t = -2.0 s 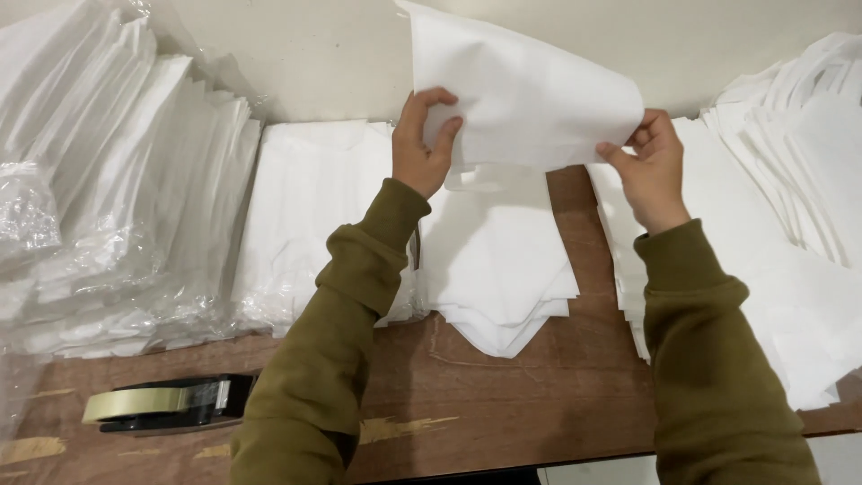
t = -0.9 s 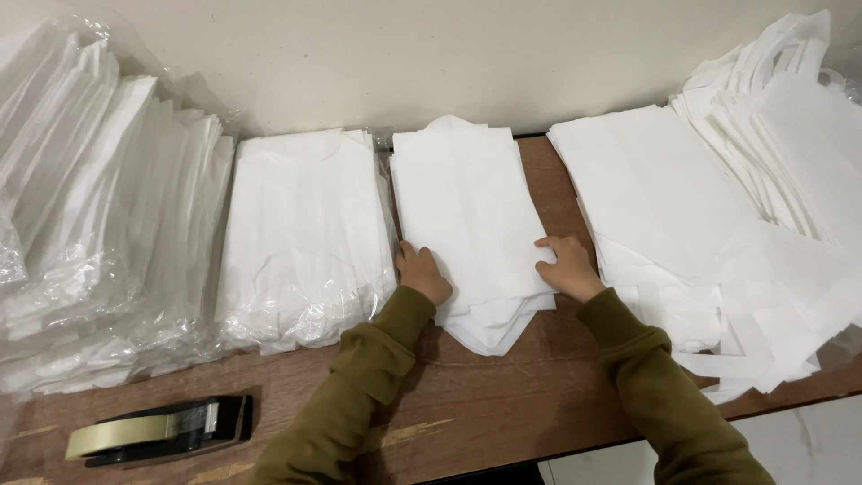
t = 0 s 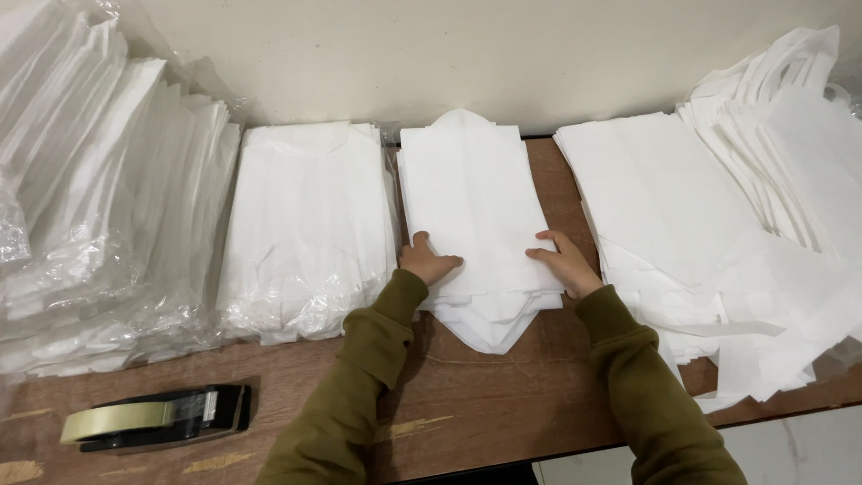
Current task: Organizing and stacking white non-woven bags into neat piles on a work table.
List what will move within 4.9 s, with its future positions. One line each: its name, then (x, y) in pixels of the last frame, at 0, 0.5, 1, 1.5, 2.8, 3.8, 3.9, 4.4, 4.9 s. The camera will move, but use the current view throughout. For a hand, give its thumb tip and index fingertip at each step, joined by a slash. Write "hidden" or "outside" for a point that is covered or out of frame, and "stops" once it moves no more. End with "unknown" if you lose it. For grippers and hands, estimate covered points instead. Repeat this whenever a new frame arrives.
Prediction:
white non-woven bag: (657, 195) (657, 195) (657, 195) (657, 195) (677, 304) (473, 224) (472, 223) (470, 218) (470, 206)
left hand: (458, 262)/(424, 237) (469, 288)/(425, 235) (470, 294)/(427, 236) (536, 238)/(522, 216) (609, 308)/(593, 285) (441, 263)/(420, 233) (439, 262)/(415, 233) (459, 256)/(417, 237) (448, 269)/(422, 237)
right hand: (528, 248)/(539, 237) (517, 265)/(535, 238) (517, 268)/(535, 243) (672, 238)/(669, 230) (756, 327)/(744, 319) (538, 248)/(542, 234) (535, 243)/(545, 231) (532, 250)/(545, 225) (531, 258)/(530, 236)

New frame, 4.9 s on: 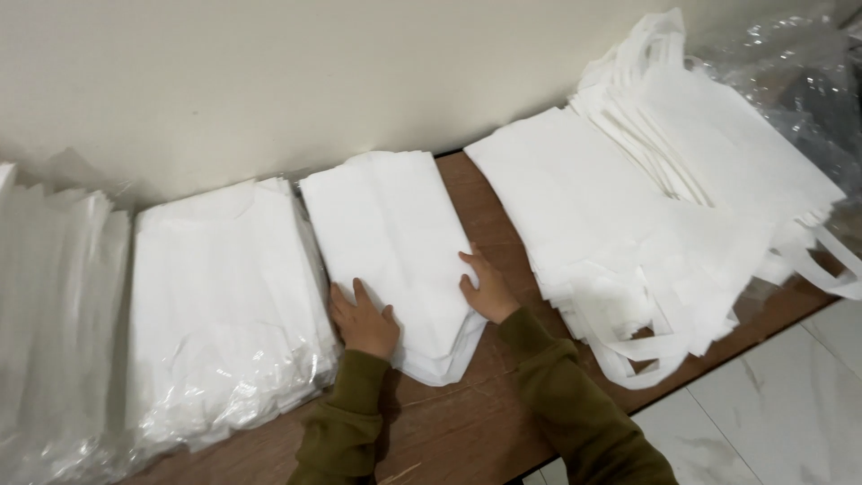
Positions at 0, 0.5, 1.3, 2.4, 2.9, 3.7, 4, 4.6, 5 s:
white non-woven bag: (566, 189) (566, 189) (569, 190) (548, 176) (402, 152) (393, 244) (394, 245) (396, 244) (403, 242)
left hand: (386, 309)/(353, 283) (496, 246)/(480, 240) (548, 253)/(524, 246) (483, 239)/(478, 205) (349, 274)/(321, 241) (375, 334)/(347, 306) (375, 311)/(345, 301) (380, 304)/(348, 294) (385, 308)/(348, 291)
right hand: (465, 277)/(460, 255) (572, 214)/(575, 205) (647, 226)/(673, 219) (628, 221)/(644, 189) (491, 229)/(505, 203) (460, 277)/(472, 249) (468, 277)/(475, 252) (472, 276)/(482, 250) (465, 276)/(480, 258)

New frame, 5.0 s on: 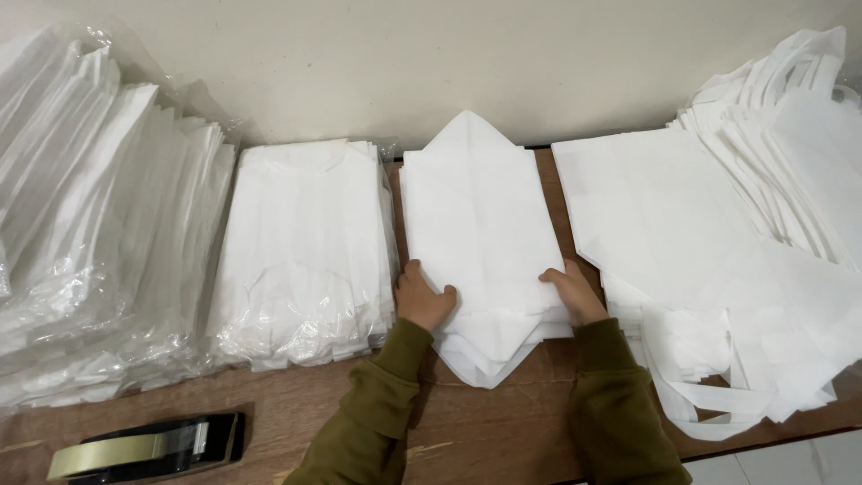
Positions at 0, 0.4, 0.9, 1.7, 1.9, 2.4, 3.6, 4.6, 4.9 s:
white non-woven bag: (653, 216) (653, 216) (653, 216) (653, 216) (657, 205) (679, 221) (473, 235) stops
left hand: (449, 286)/(416, 262) (444, 288)/(413, 263) (450, 290)/(425, 269) (611, 248)/(564, 232) (614, 265)/(569, 239) (620, 252)/(590, 212) (429, 292)/(414, 260) (442, 290)/(408, 255) (453, 288)/(439, 254)
right hand: (535, 273)/(552, 259) (537, 268)/(555, 253) (533, 272)/(542, 256) (707, 244)/(751, 248) (701, 262)/(744, 255) (738, 259)/(772, 245) (539, 285)/(542, 266) (524, 282)/(532, 255) (530, 277)/(540, 253)

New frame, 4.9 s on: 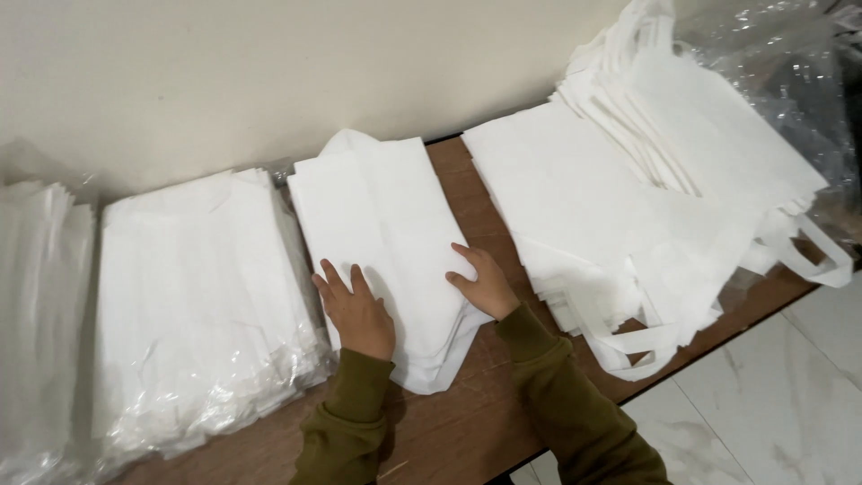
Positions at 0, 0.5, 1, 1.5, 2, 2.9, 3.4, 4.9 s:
white non-woven bag: (559, 186) (559, 186) (561, 184) (560, 187) (579, 182) (378, 256) (372, 245) (385, 231)
left hand: (374, 302)/(351, 270) (536, 231)/(515, 218) (560, 255)/(531, 234) (550, 262)/(506, 215) (541, 219)/(517, 199) (348, 304)/(328, 278) (348, 304)/(336, 279) (538, 251)/(508, 251)
right hand: (448, 271)/(454, 244) (616, 204)/(632, 194) (606, 231)/(641, 209) (606, 237)/(640, 214) (648, 217)/(656, 201) (449, 291)/(467, 263) (454, 277)/(466, 256) (633, 219)/(661, 214)

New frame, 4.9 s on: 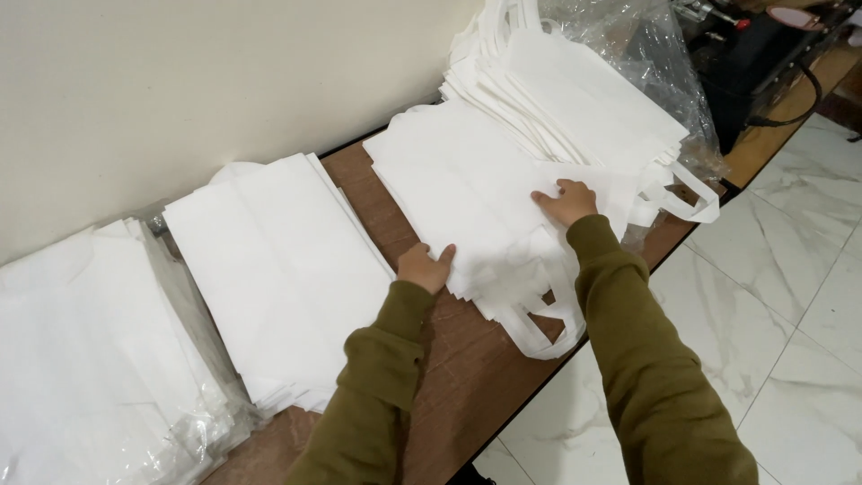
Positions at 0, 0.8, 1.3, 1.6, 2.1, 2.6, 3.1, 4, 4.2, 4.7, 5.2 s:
white non-woven bag: (465, 182) (475, 186) (447, 167) (313, 140) (223, 119) (274, 217) (289, 265) stops
left hand: (452, 243)/(426, 249) (473, 249)/(438, 249) (401, 219)/(371, 203) (244, 204)/(190, 176) (164, 286)/(175, 278) (255, 356)/(249, 337) (269, 367)/(264, 354) (289, 361)/(276, 358) (291, 359)/(282, 364) (308, 317)/(279, 300) (458, 254)/(421, 249)
right hand: (535, 194)/(560, 184) (561, 190)/(567, 173) (531, 166)/(531, 145) (385, 158)/(392, 126) (320, 213)/(328, 189) (375, 276)/(389, 248) (381, 285)/(378, 277) (371, 296)/(373, 276) (372, 295)/(374, 275) (455, 237)/(455, 224) (538, 223)/(563, 212)

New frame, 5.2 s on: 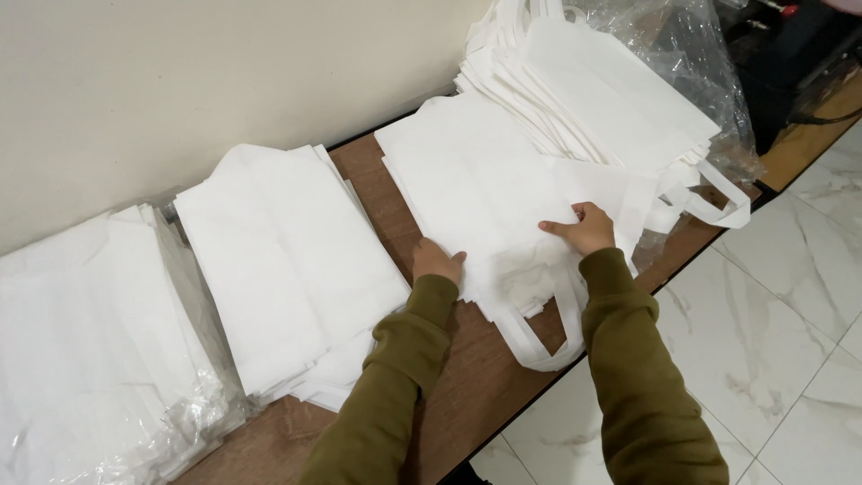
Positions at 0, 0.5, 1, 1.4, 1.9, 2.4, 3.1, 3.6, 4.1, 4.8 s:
white non-woven bag: (478, 195) (509, 206) (498, 213) (413, 143) (239, 211) (286, 251) stops
left hand: (462, 252)/(425, 245) (485, 279)/(453, 278) (452, 287)/(466, 274) (360, 260)/(356, 228) (204, 336)/(158, 305) (247, 352)/(222, 322) (265, 358)/(251, 330) (278, 347)/(250, 333) (292, 346)/(261, 332) (484, 245)/(425, 233)
right hand: (546, 224)/(574, 213) (587, 258)/(607, 238) (576, 250)/(591, 223) (511, 215)/(517, 181) (347, 257)/(360, 232) (377, 282)/(393, 261) (374, 286)/(379, 252) (372, 294)/(377, 256) (369, 296)/(379, 255) (526, 208)/(572, 189)

